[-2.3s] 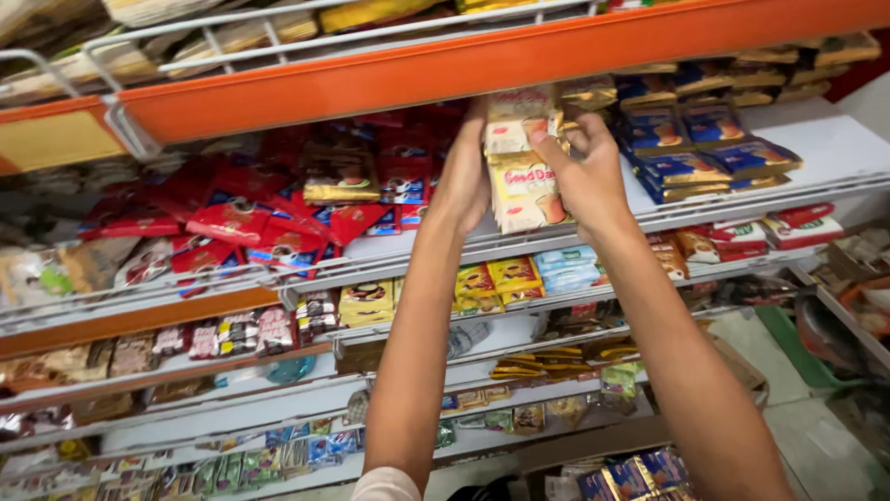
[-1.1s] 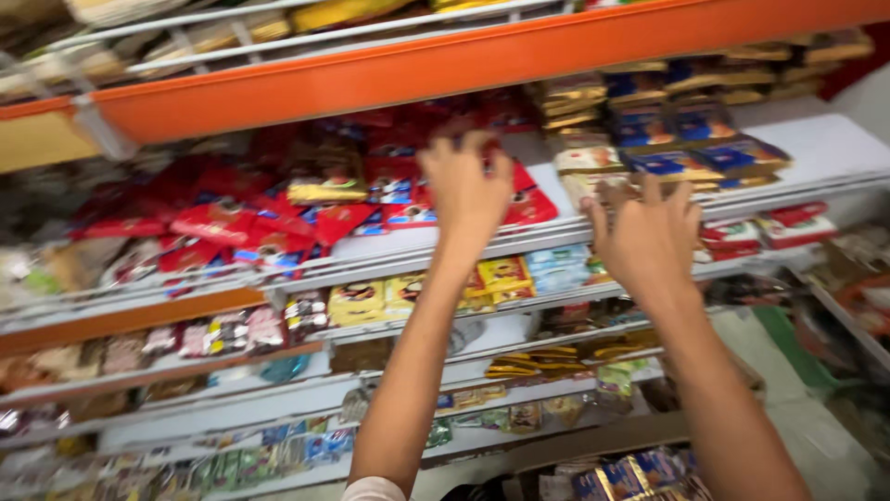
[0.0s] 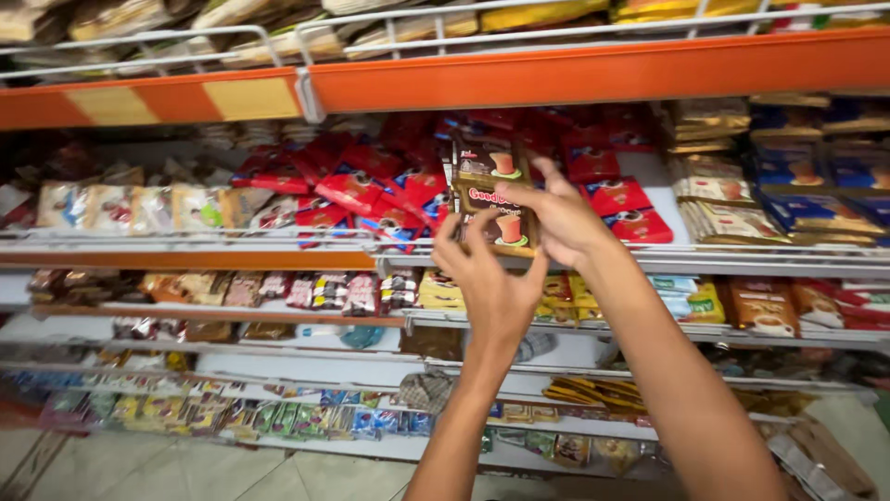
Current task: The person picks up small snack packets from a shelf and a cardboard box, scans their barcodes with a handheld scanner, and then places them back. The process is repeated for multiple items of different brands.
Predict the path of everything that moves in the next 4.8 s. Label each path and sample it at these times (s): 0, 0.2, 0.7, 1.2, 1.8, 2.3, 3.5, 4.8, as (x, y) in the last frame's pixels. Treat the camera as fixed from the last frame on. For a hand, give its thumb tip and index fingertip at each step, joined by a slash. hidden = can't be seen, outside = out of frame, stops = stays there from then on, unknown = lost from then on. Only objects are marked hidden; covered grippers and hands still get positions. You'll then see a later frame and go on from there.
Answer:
stack of brown Good Day sachets: (494, 195) (575, 214) outside outside hidden hidden hidden hidden
left hand: (540, 248)/(489, 209) (556, 219)/(523, 190) outside outside outside outside outside outside
right hand: (505, 188)/(514, 158) (593, 211)/(604, 152) outside outside outside outside outside outside

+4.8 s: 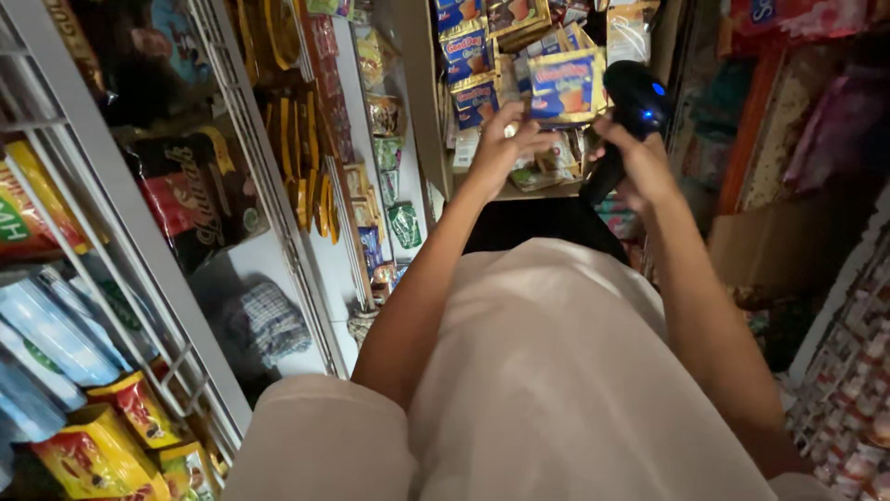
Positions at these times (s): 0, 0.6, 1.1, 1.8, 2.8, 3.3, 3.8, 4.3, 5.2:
black handheld barcode scanner: (633, 109) (670, 103) (686, 129) (696, 139) (646, 174) (680, 91) (652, 97) (659, 190) (681, 139)
bunch of blue Good Day sachets: (563, 88) (571, 145) (570, 141) (593, 137) (582, 105) (599, 162) (558, 91) (583, 120) (595, 162)
left hand: (534, 126)/(539, 115) (577, 159)/(562, 113) (577, 137)/(579, 120) (596, 171)/(599, 151) (578, 113)/(578, 100) (597, 161)/(597, 140) (552, 80)/(557, 70) (580, 110)/(587, 100) (594, 171)/(599, 162)
right hand: (601, 128)/(604, 121) (613, 145)/(632, 121) (647, 163)/(680, 120) (659, 154)/(657, 147) (626, 202)/(623, 194) (632, 119)/(635, 101) (615, 142)/(634, 109) (626, 220)/(639, 187) (635, 181)/(646, 158)

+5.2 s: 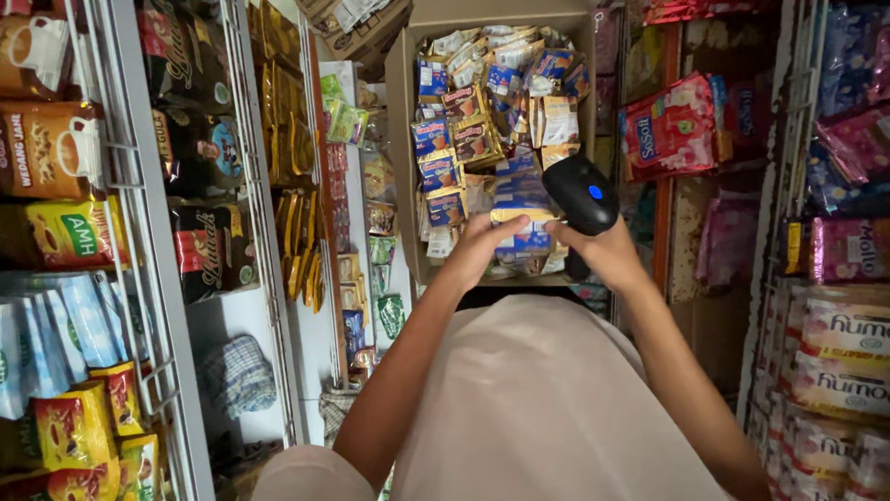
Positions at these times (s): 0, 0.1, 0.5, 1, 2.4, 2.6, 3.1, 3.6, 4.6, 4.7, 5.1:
black handheld barcode scanner: (581, 196) (592, 194) (568, 250) (570, 241) (571, 244) (575, 243) (599, 191) (602, 215) (591, 186) (590, 185) (595, 209)
bunch of blue Good Day sachets: (523, 216) (518, 202) (504, 194) (505, 197) (511, 195) (506, 196) (547, 236) (511, 184) (532, 215) (529, 216) (518, 182)
left hand: (523, 222)/(530, 218) (517, 207)/(525, 204) (499, 192)/(503, 183) (502, 199)/(507, 192) (502, 189)/(511, 183) (501, 192)/(510, 189) (530, 235)/(546, 244) (506, 178)/(513, 171) (525, 240)/(531, 235) (510, 227)/(525, 230) (508, 183)/(516, 175)
right hand: (552, 228)/(560, 212) (559, 224)/(563, 213) (558, 275)/(561, 247) (556, 269)/(554, 250) (554, 269)/(561, 247) (558, 269)/(564, 248) (558, 224)/(573, 202) (577, 242)/(581, 225) (556, 203)/(564, 193) (547, 209)/(562, 197) (565, 236)/(573, 217)

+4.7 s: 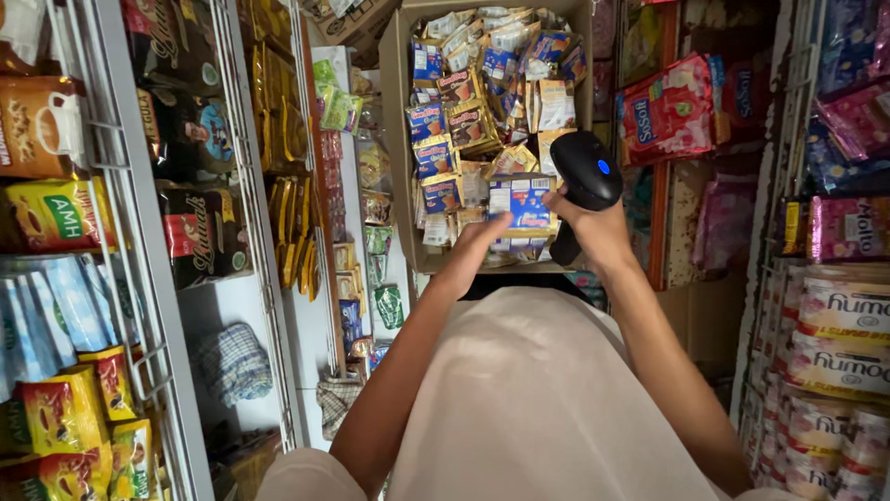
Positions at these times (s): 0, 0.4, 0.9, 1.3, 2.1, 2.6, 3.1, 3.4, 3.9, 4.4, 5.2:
black handheld barcode scanner: (585, 174) (590, 198) (576, 230) (600, 170) (564, 229) (611, 186) (590, 166) (568, 222) (586, 208) (593, 191) (587, 207)
bunch of blue Good Day sachets: (524, 206) (513, 172) (511, 168) (528, 182) (505, 163) (529, 162) (515, 170) (502, 154) (508, 157) (509, 190) (511, 169)
left hand: (506, 217)/(520, 221) (503, 172)/(511, 164) (496, 161)/(507, 154) (497, 192)/(520, 196) (491, 154)/(502, 157) (509, 184)/(524, 187) (518, 192)/(527, 192) (500, 159)/(513, 160) (505, 170)/(516, 167) (517, 196)/(521, 184) (508, 162)/(513, 160)
right hand: (543, 198)/(557, 187) (560, 225)/(568, 207) (548, 250)/(554, 231) (567, 183)/(572, 171) (545, 251)/(552, 224) (574, 206)/(582, 189) (558, 199)/(567, 179) (552, 250)/(558, 226) (558, 235)/(563, 214) (561, 218)/(567, 202) (558, 237)/(564, 212)

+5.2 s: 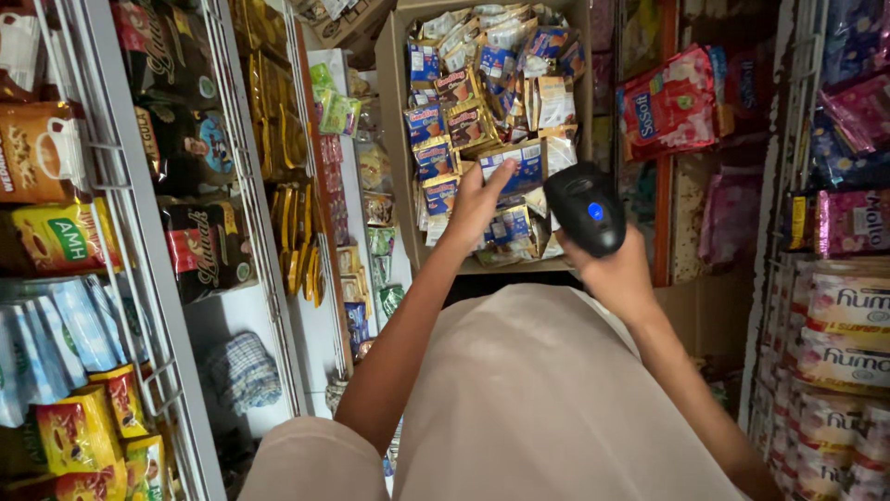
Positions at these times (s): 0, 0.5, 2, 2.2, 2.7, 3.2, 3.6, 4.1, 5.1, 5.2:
black handheld barcode scanner: (585, 210) (549, 226) (523, 118) stops
bunch of blue Good Day sachets: (512, 170) (465, 174) (531, 188) (575, 193) (576, 225) (562, 245) (577, 238) (562, 196) (563, 218) (560, 222)
left hand: (508, 163)/(514, 161) (453, 168)/(456, 167) (527, 237)/(494, 163) (481, 191)/(491, 214) (535, 217)/(542, 201) (536, 249)/(545, 224) (528, 212)/(535, 192) (550, 205)/(547, 184) (522, 223)/(533, 190) (517, 225)/(528, 188)
right hand: (559, 238)/(565, 213) (542, 211)/(533, 223) (520, 184)/(517, 168) (563, 190)/(562, 174) (578, 222)/(574, 211) (565, 216)/(551, 211) (587, 206)/(574, 191) (562, 167)/(579, 158) (561, 203)/(569, 187) (553, 197)/(566, 180)

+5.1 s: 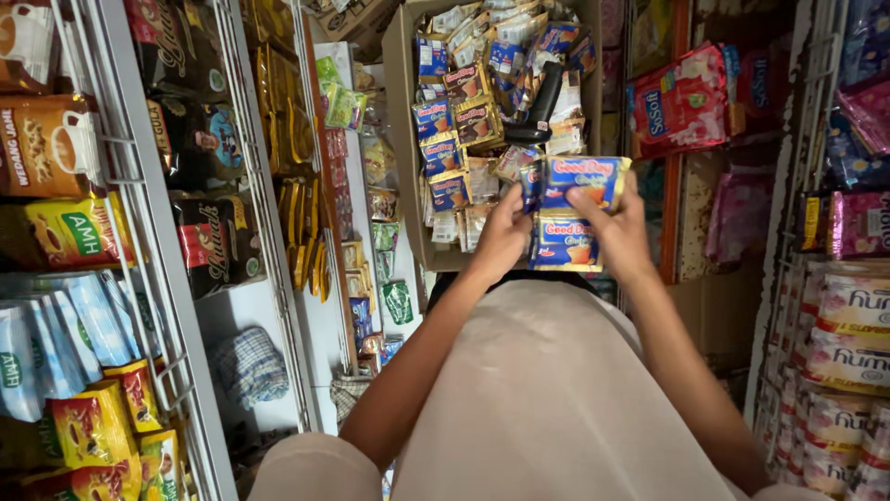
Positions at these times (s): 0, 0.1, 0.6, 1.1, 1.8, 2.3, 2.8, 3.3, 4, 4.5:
black handheld barcode scanner: (538, 111) (538, 111) (538, 111) (538, 111) (538, 111) (538, 111) (538, 111) (538, 111) (538, 111) (463, 73)
bunch of blue Good Day sachets: (574, 213) (572, 217) (530, 198) (486, 189) (271, 88) outside outside hidden hidden hidden
left hand: (532, 218)/(544, 185) (528, 219)/(539, 183) (528, 197)/(517, 172) (464, 177)/(459, 166) (329, 163)/(244, 123) outside outside (408, 160)/(430, 150) (454, 195)/(442, 177) (454, 194)/(433, 171)
right hand: (573, 198)/(581, 182) (567, 191)/(579, 174) (570, 163)/(556, 155) (488, 182)/(486, 167) (270, 56)/(271, 75) outside outside (405, 205)/(399, 163) (541, 121)/(519, 108) (539, 138)/(519, 122)

